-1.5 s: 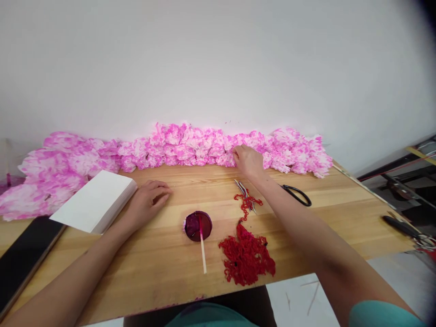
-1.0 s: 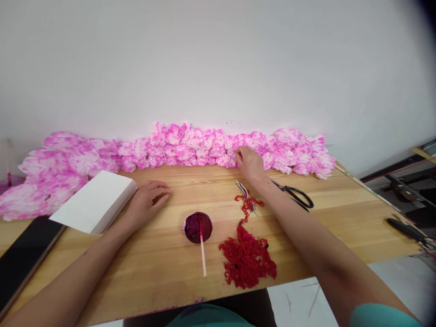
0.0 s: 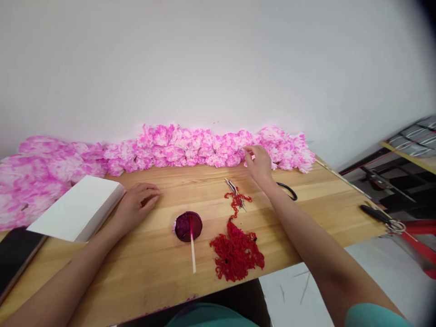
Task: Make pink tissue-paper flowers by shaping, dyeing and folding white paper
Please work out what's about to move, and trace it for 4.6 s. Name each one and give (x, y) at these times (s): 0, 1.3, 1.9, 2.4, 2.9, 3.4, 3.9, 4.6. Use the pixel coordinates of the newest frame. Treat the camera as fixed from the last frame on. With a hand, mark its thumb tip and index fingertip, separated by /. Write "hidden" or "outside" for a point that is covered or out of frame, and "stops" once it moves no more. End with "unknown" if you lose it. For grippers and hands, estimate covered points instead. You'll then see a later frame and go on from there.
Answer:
right hand: (247, 154)/(243, 150) (252, 156)/(247, 147) (246, 154)/(240, 144) (236, 155)/(230, 144) (223, 148)/(216, 138) (210, 149)/(202, 140) (195, 148)/(188, 141) (164, 146)/(161, 138)

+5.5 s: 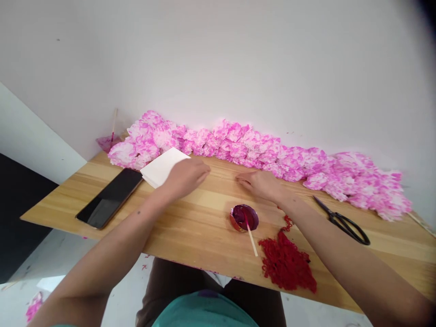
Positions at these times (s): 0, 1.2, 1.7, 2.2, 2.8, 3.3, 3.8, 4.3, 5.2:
white tissue paper sheet: (163, 166) (175, 165) (178, 153) (216, 138) (255, 178) (253, 167) (247, 190) (251, 177) (253, 177)
left hand: (206, 173)/(207, 176) (176, 157)/(175, 160) (190, 190)/(197, 180) (183, 186)/(187, 175) (242, 195)/(248, 174) (242, 162)/(240, 161) (250, 181)/(249, 176) (239, 159)/(244, 164) (251, 180)/(249, 173)
right hand: (241, 180)/(238, 181) (196, 148)/(183, 158) (187, 143)/(189, 144) (246, 136)/(241, 135) (269, 173)/(266, 171) (311, 155)/(289, 153) (273, 171)/(261, 164) (269, 174)/(264, 170) (270, 172)/(267, 175)

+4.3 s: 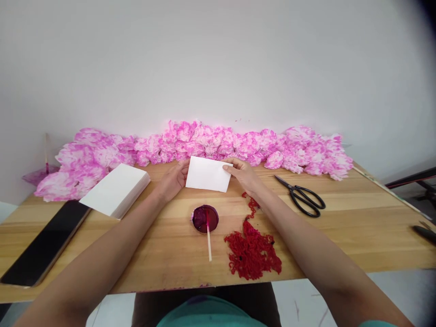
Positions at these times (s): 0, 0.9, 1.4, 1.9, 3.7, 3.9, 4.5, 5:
white tissue paper sheet: (208, 174) (209, 174) (194, 170) (194, 171) (186, 152) (189, 153) stops
large black-handled scissors: (300, 194) (300, 194) (300, 194) (300, 194) (238, 182) (235, 185) stops
left hand: (188, 160)/(199, 162) (205, 178)/(207, 170) (191, 166)/(194, 162) (192, 166)/(194, 164) (181, 146)/(190, 147) (182, 148)/(190, 148) stops
right hand: (223, 167)/(220, 163) (222, 165)/(222, 168) (230, 155)/(229, 151) (305, 211)/(292, 200) (240, 173)/(219, 185) (235, 177)/(212, 189) (231, 177)/(209, 187) (232, 175)/(209, 185)

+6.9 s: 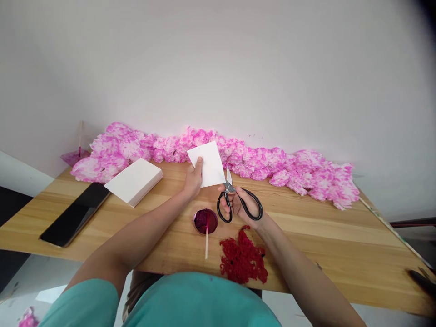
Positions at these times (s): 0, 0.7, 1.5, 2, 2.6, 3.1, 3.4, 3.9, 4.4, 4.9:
white tissue paper sheet: (207, 163) (208, 164) (211, 168) (211, 166) (210, 166) (215, 171) stops
left hand: (202, 157)/(208, 160) (203, 158)/(208, 161) (211, 161)/(213, 163) (210, 161)/(213, 164) (210, 162)/(213, 163) (216, 166)/(218, 169) (215, 165)/(217, 169) (218, 168)/(220, 171) (218, 168)/(221, 171) (215, 167)/(217, 169)
right hand: (236, 187)/(219, 190) (235, 183)/(221, 187) (237, 183)/(224, 192) (237, 182)/(226, 188) (237, 184)/(227, 193) (240, 180)/(232, 199) (239, 181)/(235, 194) (242, 180)/(231, 193) (242, 179)/(238, 198) (242, 182)/(234, 197)

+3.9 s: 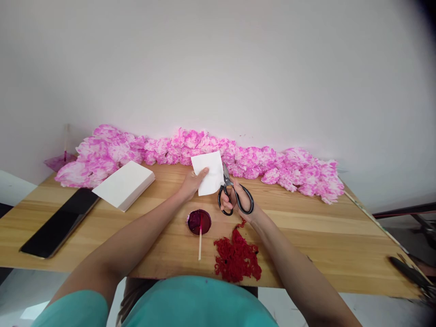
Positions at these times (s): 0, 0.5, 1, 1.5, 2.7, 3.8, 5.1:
white tissue paper sheet: (208, 173) (209, 173) (208, 174) (210, 176) (212, 179) stops
right hand: (234, 179)/(223, 192) (233, 178)/(231, 198) (233, 181)/(226, 196) (236, 177)/(230, 197) (238, 177)/(232, 196) (235, 178)/(232, 195) (234, 177)/(229, 185)

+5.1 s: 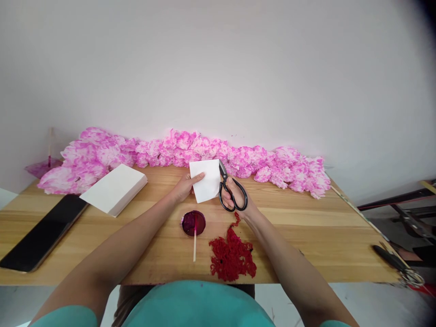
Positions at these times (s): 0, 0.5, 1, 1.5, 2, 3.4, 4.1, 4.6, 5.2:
white tissue paper sheet: (206, 180) (205, 180) (205, 180) (205, 178) (203, 176) (202, 187) (203, 190) stops
large black-handled scissors: (229, 186) (229, 186) (236, 182) (236, 180) (257, 192) (264, 203) stops
left hand: (206, 174)/(207, 176) (205, 174)/(207, 175) (205, 173)/(206, 174) (204, 173)/(205, 173) (202, 171)/(203, 167) (195, 173)/(196, 162) (198, 177)/(200, 174) stops
right hand: (227, 177)/(222, 184) (224, 180)/(219, 172) (231, 175)/(226, 170) (230, 175)/(228, 171) (256, 194)/(253, 182) (213, 176)/(218, 173) (210, 179)/(211, 175) stops

